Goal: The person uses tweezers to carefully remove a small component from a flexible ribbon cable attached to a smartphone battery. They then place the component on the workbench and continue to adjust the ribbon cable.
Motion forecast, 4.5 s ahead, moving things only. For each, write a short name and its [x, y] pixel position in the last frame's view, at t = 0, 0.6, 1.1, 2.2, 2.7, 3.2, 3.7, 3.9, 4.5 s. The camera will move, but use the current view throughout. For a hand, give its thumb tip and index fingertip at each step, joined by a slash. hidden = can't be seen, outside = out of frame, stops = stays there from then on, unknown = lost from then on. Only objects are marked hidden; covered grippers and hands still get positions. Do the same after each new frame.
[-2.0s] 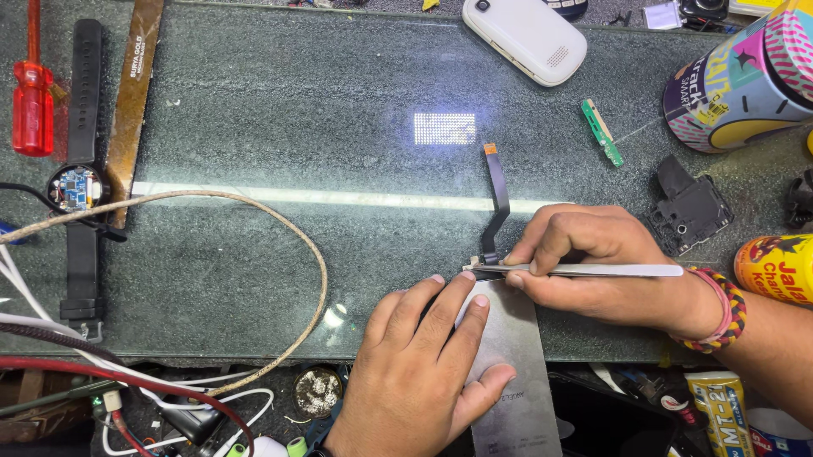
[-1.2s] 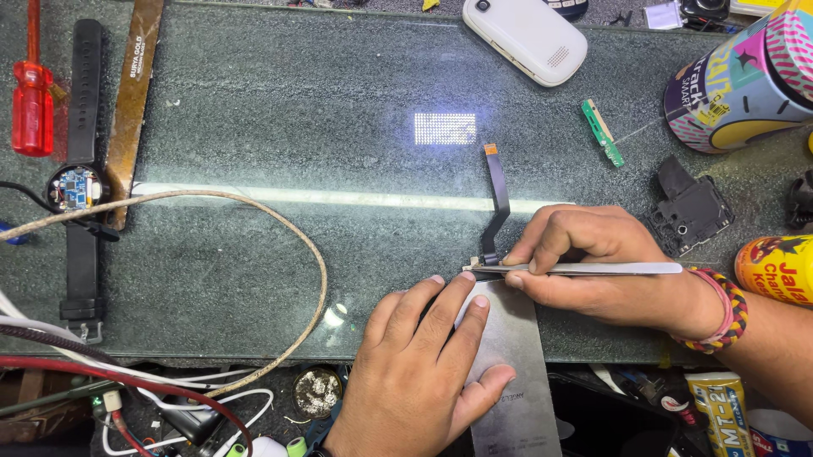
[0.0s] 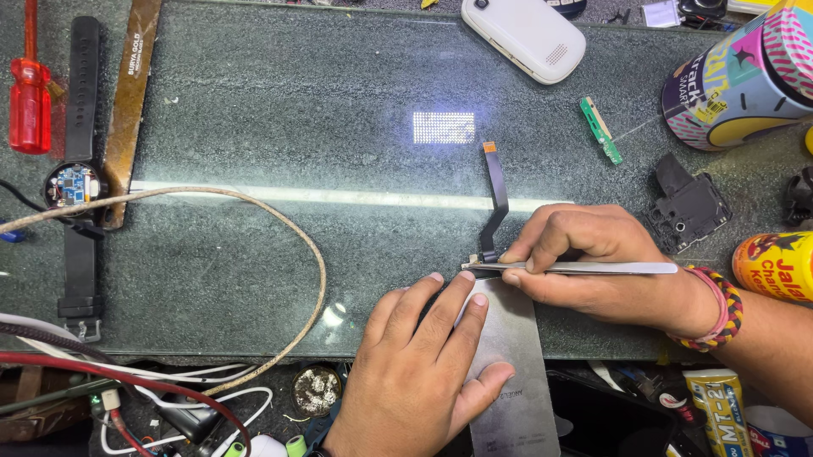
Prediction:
metal tweezers: [574, 267] [579, 268] [579, 260] [547, 306] [543, 311] [630, 257] [595, 271] stops
left hand: [508, 374]/[475, 301] [509, 374]/[478, 301] [507, 374]/[476, 303] [497, 380]/[481, 310] [497, 379]/[485, 309] [498, 381]/[485, 314] stops
right hand: [516, 285]/[543, 273] [518, 283]/[549, 273] [522, 272]/[549, 264] [514, 294]/[486, 268] [500, 292]/[487, 260] [569, 226]/[554, 240] [530, 293]/[560, 279] [527, 293]/[561, 282] [525, 295]/[564, 285]

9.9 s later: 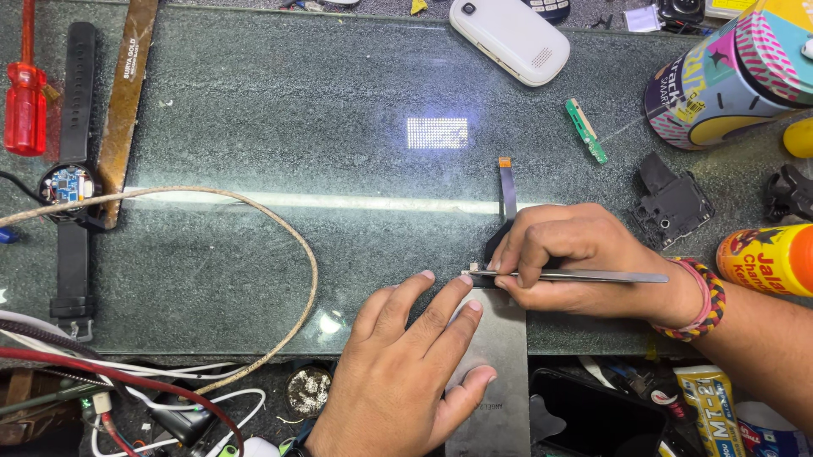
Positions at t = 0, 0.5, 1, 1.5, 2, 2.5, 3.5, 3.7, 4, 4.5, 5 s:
metal tweezers: [567, 275] [567, 272] [565, 276] [566, 278] [571, 283] [565, 284] [564, 281] [565, 285] [562, 293] [563, 294] [559, 308]
right hand: [507, 294]/[539, 283] [507, 291]/[540, 282] [501, 291]/[535, 283] [504, 293]/[539, 285] [502, 295]/[535, 287] [502, 298]/[533, 288] [500, 298]/[532, 288] [501, 299]/[531, 291] [497, 302]/[525, 294] [499, 301]/[533, 294] [492, 303]/[523, 300]

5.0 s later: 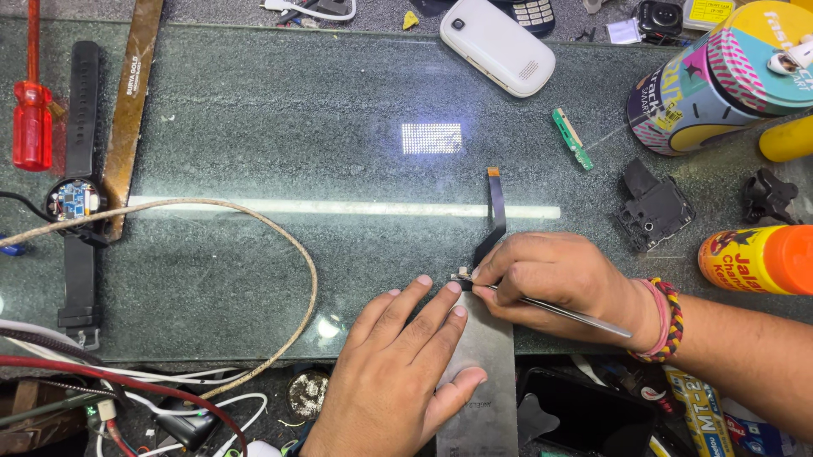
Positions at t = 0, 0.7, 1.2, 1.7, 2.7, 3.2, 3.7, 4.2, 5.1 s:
metal tweezers: [546, 306] [545, 305] [549, 299] [545, 301] [541, 304] [544, 299] [558, 275] [541, 293] [552, 269]
left hand: [480, 378]/[459, 315] [479, 378]/[459, 315] [480, 374]/[458, 313] [478, 376]/[459, 313] [479, 375]/[458, 308] [479, 374]/[458, 311] [476, 367]/[453, 306] [451, 323]/[435, 292] [453, 341]/[453, 300]
right hand: [483, 303]/[511, 299] [479, 307]/[510, 301] [483, 302]/[514, 299] [479, 303]/[509, 297] [475, 299]/[500, 292] [476, 302]/[509, 296] [488, 283]/[518, 276] [485, 319]/[512, 303] [484, 283]/[516, 279]

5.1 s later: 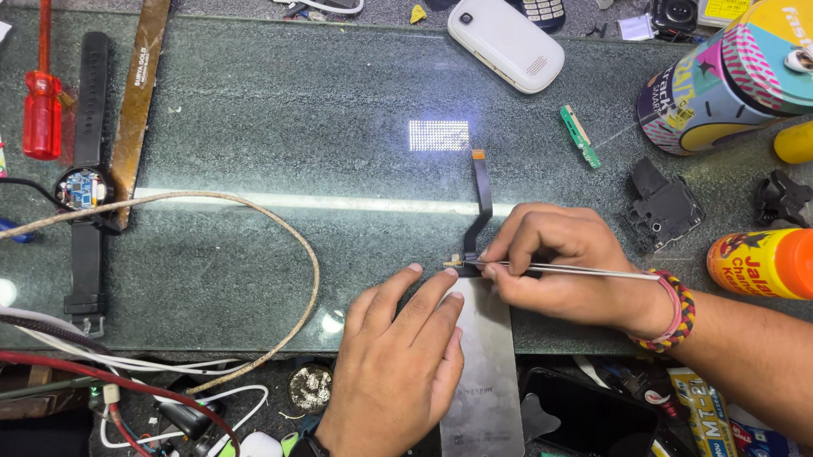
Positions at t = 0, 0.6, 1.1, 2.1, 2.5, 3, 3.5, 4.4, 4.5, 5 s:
metal tweezers: [559, 268] [550, 283] stops

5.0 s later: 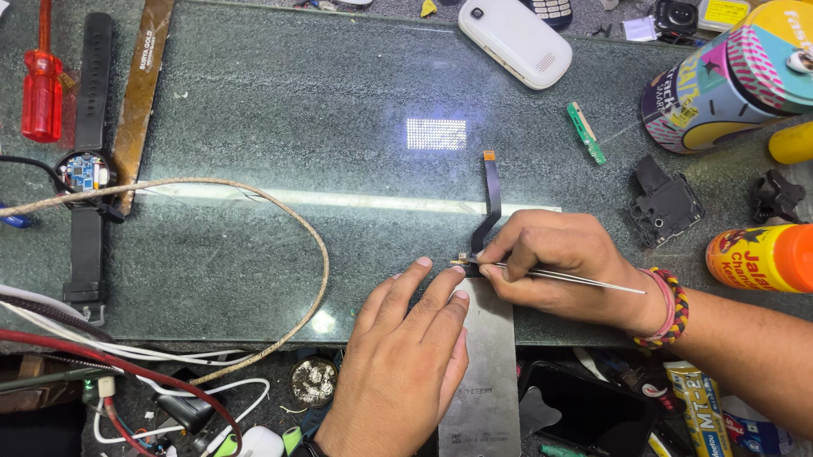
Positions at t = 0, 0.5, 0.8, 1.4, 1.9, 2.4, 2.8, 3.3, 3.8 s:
metal tweezers: [555, 275] [551, 277] [558, 273] [558, 271] [556, 278] [551, 278] [627, 408] [608, 416] [619, 403]
black smartphone: [588, 408] [588, 408] [588, 408] [588, 408] [588, 408] [588, 408] [588, 408] [572, 400] [584, 390]
right hand: [489, 281]/[521, 276] [485, 278]/[516, 272] [489, 277]/[523, 274] [489, 273]/[523, 270] [491, 280]/[524, 277] [488, 277]/[519, 276] [563, 451]/[565, 436] [554, 431]/[590, 355] [564, 407]/[617, 350]

